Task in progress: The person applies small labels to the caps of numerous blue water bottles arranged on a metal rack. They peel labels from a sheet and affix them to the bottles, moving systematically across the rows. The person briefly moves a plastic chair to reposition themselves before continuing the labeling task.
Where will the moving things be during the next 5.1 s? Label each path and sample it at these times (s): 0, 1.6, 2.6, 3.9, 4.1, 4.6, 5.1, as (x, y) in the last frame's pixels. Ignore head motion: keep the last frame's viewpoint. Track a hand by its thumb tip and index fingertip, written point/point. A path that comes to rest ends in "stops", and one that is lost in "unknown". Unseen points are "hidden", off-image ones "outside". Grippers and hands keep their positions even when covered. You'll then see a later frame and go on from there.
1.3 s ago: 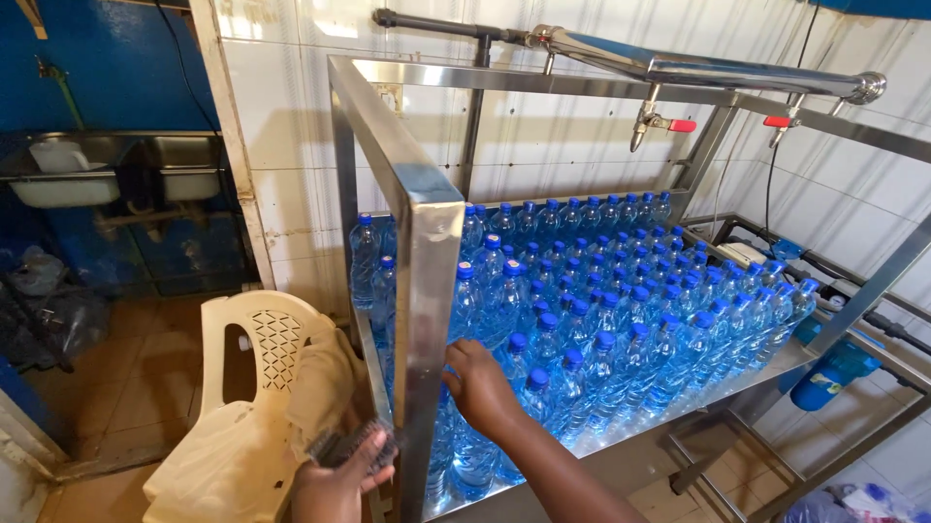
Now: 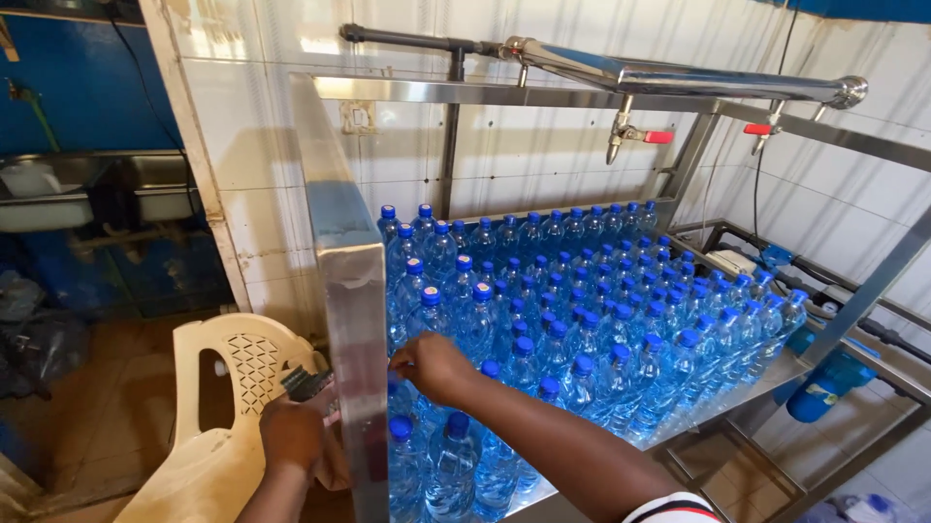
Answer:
bundle of small cap labels: (307, 385) (168, 382) (186, 361) (242, 355) (217, 347) (194, 346) (167, 345)
cream plastic chair: (225, 429) (225, 429) (225, 429) (219, 405) (210, 386) (161, 396) (124, 332)
cream and pink cloth: (332, 443) (332, 443) (332, 443) (267, 399) (248, 362) (231, 368) (256, 407)
left hand: (319, 406)/(319, 408) (184, 385)/(193, 385) (200, 361)/(207, 355) (247, 358)/(250, 352) (230, 346)/(228, 342) (219, 380)/(223, 382) (187, 354)/(182, 345)
right hand: (394, 375)/(383, 371) (413, 372)/(410, 365) (339, 436)/(375, 417) (287, 383)/(285, 374) (236, 325)/(222, 325) (220, 315)/(213, 309) (291, 395)/(288, 392)

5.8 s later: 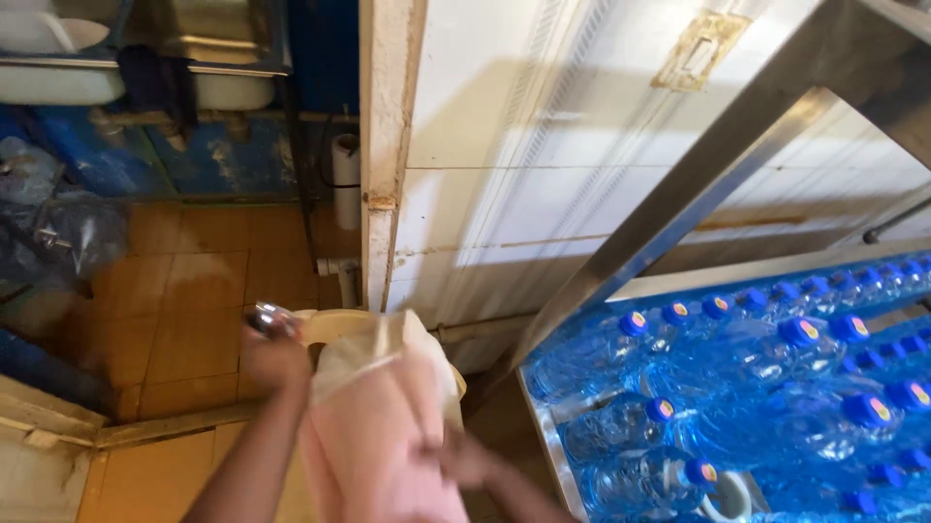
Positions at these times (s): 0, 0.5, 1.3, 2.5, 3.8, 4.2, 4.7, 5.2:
bundle of small cap labels: (269, 321) (167, 434) outside outside (673, 487) (661, 451) (621, 358) (612, 353)
cream plastic chair: (313, 421) (289, 489) outside hidden hidden hidden hidden hidden
cream and pink cloth: (381, 429) (373, 384) outside hidden hidden hidden hidden hidden
left hand: (275, 315)/(275, 326) (171, 428)/(168, 421) outside outside outside (684, 486)/(679, 488) (633, 382)/(643, 381) (621, 378)/(627, 382)
right hand: (409, 448)/(417, 413) (357, 344)/(375, 309) outside outside outside (750, 471)/(750, 476) (785, 307)/(773, 312) (747, 331)/(753, 332)

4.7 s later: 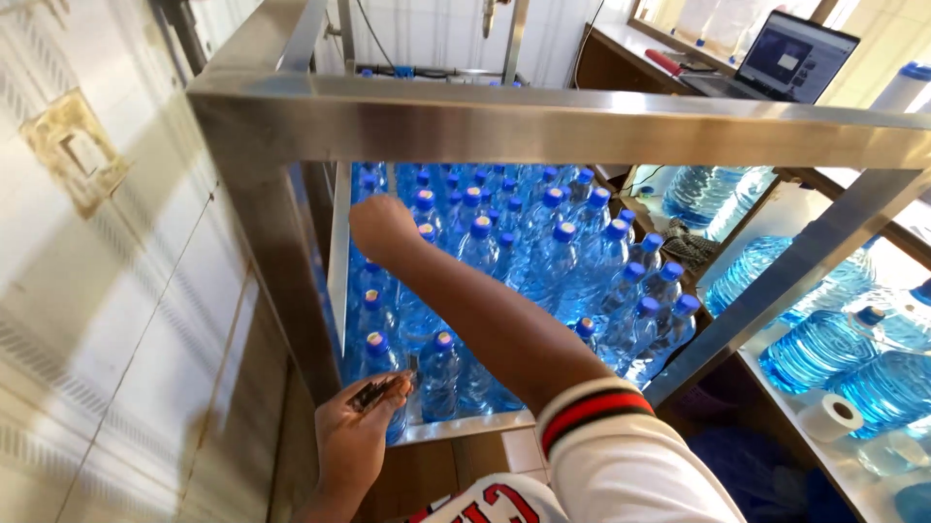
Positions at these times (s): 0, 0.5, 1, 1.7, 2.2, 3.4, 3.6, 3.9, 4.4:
bundle of small cap labels: (380, 391) (370, 394) (361, 395) (350, 393) (345, 394) (331, 398) (340, 396) (345, 397) (347, 403)
left hand: (405, 389)/(405, 378) (397, 395)/(400, 387) (391, 393)/(394, 385) (387, 376)/(383, 376) (377, 383)/(374, 389) (361, 388)/(363, 386) (375, 384)/(374, 388) (379, 386)/(380, 388) (382, 392)/(379, 392)
right hand: (371, 231)/(371, 239) (375, 256)/(376, 251) (364, 267)/(366, 266) (403, 365)/(400, 369) (396, 369)/(395, 368) (382, 353)/(378, 337) (382, 382)/(384, 375) (407, 365)/(392, 359) (399, 351)/(387, 345)

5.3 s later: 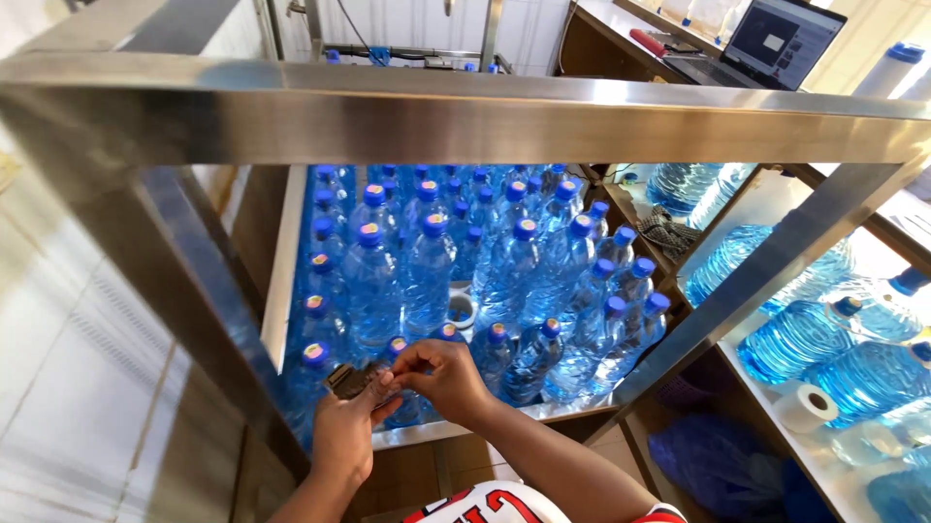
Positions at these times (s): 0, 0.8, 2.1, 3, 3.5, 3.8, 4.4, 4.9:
bundle of small cap labels: (356, 381) (378, 377) (385, 366) (407, 354) (411, 351) (439, 349) (462, 355) (453, 350)
left hand: (387, 373)/(385, 372) (404, 368)/(399, 369) (414, 355)/(406, 353) (437, 354)/(435, 358) (436, 347)/(435, 350) (469, 349)/(464, 349) (485, 356)/(479, 357) (482, 354)/(480, 356)
right hand: (391, 377)/(395, 374) (411, 365)/(416, 361) (414, 364)/(423, 357) (455, 325)/(447, 324) (464, 357)/(442, 324) (468, 349)/(473, 346) (506, 369)/(498, 371) (492, 319)/(488, 322)

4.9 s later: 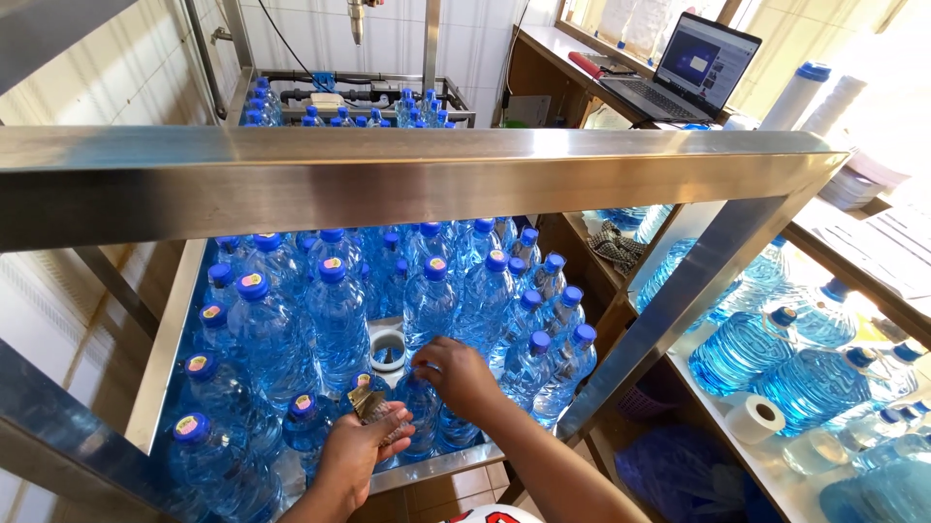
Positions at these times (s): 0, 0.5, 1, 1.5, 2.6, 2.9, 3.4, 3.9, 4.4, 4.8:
bundle of small cap labels: (372, 405) (388, 404) (415, 394) (413, 401) (421, 358) (437, 341) (432, 303) (430, 293) (410, 292) (381, 291)
left hand: (404, 408)/(404, 408) (420, 400)/(419, 403) (444, 402)/(444, 402) (438, 407)/(440, 406) (451, 365)/(450, 365) (462, 343)/(460, 348) (461, 307)/(455, 305) (463, 294)/(452, 297) (441, 295)/(436, 297) (413, 291)/(411, 293)
right hand: (416, 367)/(413, 369) (422, 414)/(414, 387) (450, 393)/(443, 384) (474, 400)/(461, 391) (458, 365)/(460, 362) (477, 347)/(479, 348) (489, 243)/(486, 241) (478, 290)/(473, 257) (456, 282)/(457, 280) (440, 234)/(434, 226)

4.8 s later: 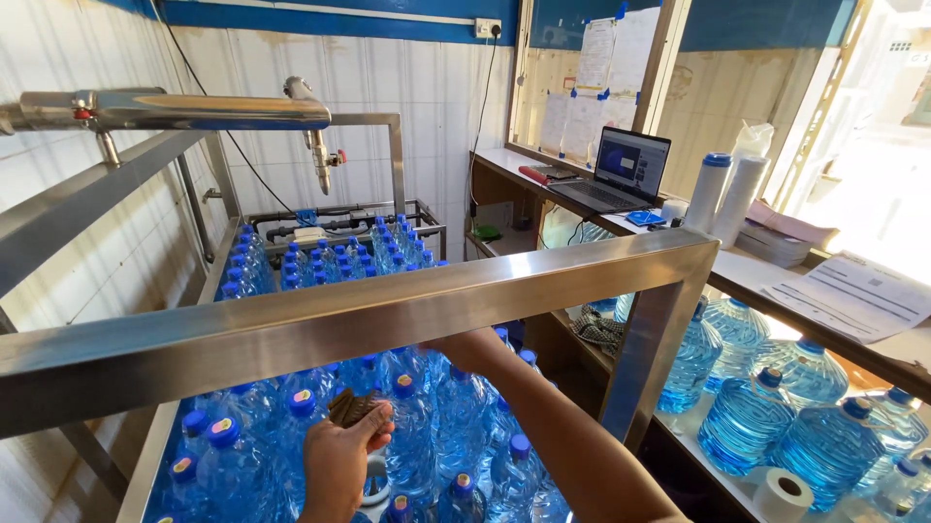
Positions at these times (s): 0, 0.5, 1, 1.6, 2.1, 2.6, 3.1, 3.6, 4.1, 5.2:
bundle of small cap labels: (355, 410) (355, 411) (357, 419) (364, 422) (364, 426) (373, 423) (380, 427) (377, 432) (378, 431) (334, 469)
left hand: (386, 405)/(385, 407) (384, 403)/(387, 408) (393, 408)/(395, 413) (391, 416)/(393, 421) (375, 412)/(388, 412) (405, 415)/(402, 420) (408, 417)/(406, 424) (404, 420)/(404, 430) (407, 424)/(411, 428) (367, 445)/(374, 455)
right hand: (405, 345)/(400, 338) (380, 331)/(382, 336) (396, 409)/(397, 397) (423, 387)/(410, 385) (418, 384)/(391, 360) (413, 408)/(410, 405) (420, 405)/(421, 404) (409, 419)/(419, 416) (455, 363)/(443, 347) (375, 455)/(375, 444)

